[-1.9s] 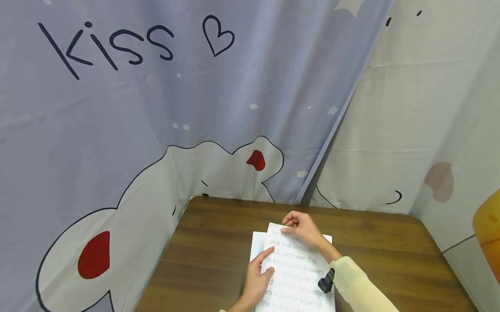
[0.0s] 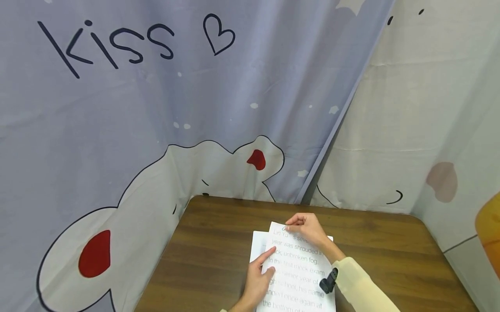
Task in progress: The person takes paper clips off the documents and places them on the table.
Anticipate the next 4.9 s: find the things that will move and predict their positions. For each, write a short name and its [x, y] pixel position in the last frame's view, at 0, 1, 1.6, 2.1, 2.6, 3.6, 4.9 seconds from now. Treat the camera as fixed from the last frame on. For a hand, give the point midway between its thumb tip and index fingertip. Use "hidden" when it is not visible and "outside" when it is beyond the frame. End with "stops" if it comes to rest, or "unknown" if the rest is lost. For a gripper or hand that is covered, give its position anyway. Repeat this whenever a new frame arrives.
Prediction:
green paper clip: [285, 228] [294, 220] [306, 222] [318, 224] [326, 231] [333, 239] [337, 250]
white document with large printed text: [298, 272] [299, 271] [294, 269] [292, 269] [291, 269] [288, 268] [287, 269]
left hand: [273, 256] [272, 256] [268, 254] [267, 254] [266, 254] stops
right hand: [283, 225] [289, 216] [302, 217] [315, 218] [323, 223] [329, 233] [333, 245]

